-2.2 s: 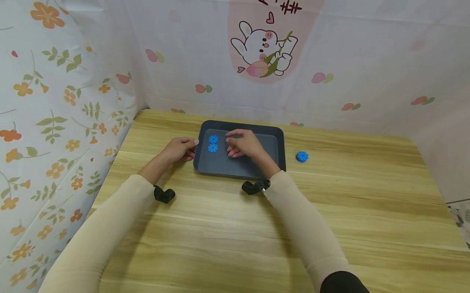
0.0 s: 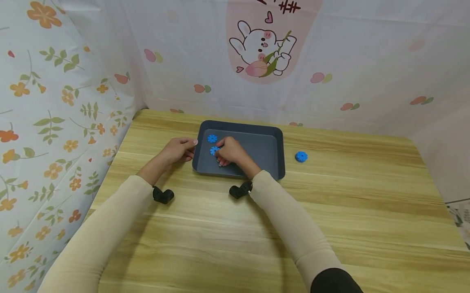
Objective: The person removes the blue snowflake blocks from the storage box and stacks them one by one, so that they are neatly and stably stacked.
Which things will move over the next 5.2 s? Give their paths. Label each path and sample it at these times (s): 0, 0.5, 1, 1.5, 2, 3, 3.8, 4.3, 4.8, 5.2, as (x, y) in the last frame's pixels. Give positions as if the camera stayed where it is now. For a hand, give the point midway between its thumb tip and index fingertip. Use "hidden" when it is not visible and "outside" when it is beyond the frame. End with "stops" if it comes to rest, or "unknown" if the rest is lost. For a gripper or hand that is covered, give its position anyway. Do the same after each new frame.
blue snowflake block: (214, 151) (214, 150) (219, 147) (240, 143) (267, 140) (302, 149) (301, 155) stops
right hand: (217, 151) (217, 151) (223, 147) (241, 141) (268, 138) (305, 145) (307, 152) (309, 150) (314, 135) (298, 125)

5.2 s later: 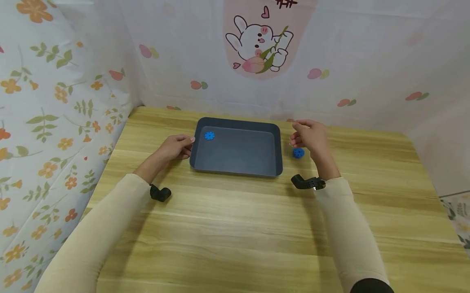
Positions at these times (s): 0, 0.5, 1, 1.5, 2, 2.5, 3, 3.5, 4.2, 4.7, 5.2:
blue snowflake block: (209, 136) (209, 136) (209, 136) (209, 136) (209, 136) (209, 136) (208, 138) (210, 141) (222, 138) (231, 141) (246, 144)
right hand: (296, 122) (269, 118) (245, 120) (228, 126) (217, 130) (212, 133) (210, 136) (213, 142) (221, 137) (231, 138) (245, 141)

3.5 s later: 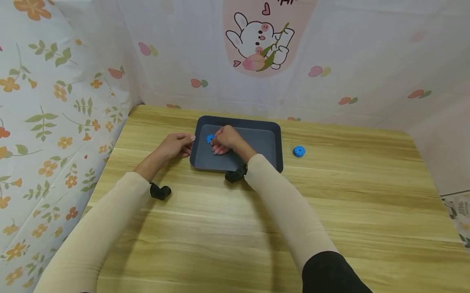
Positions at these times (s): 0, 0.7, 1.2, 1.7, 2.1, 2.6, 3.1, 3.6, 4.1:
blue snowflake block: (211, 139) (222, 137) (232, 140) (246, 143) (261, 143) (277, 144) (297, 146) stops
right hand: (214, 141) (221, 136) (231, 137) (246, 140) (261, 139) (279, 140) (299, 142) (305, 145) (303, 146)

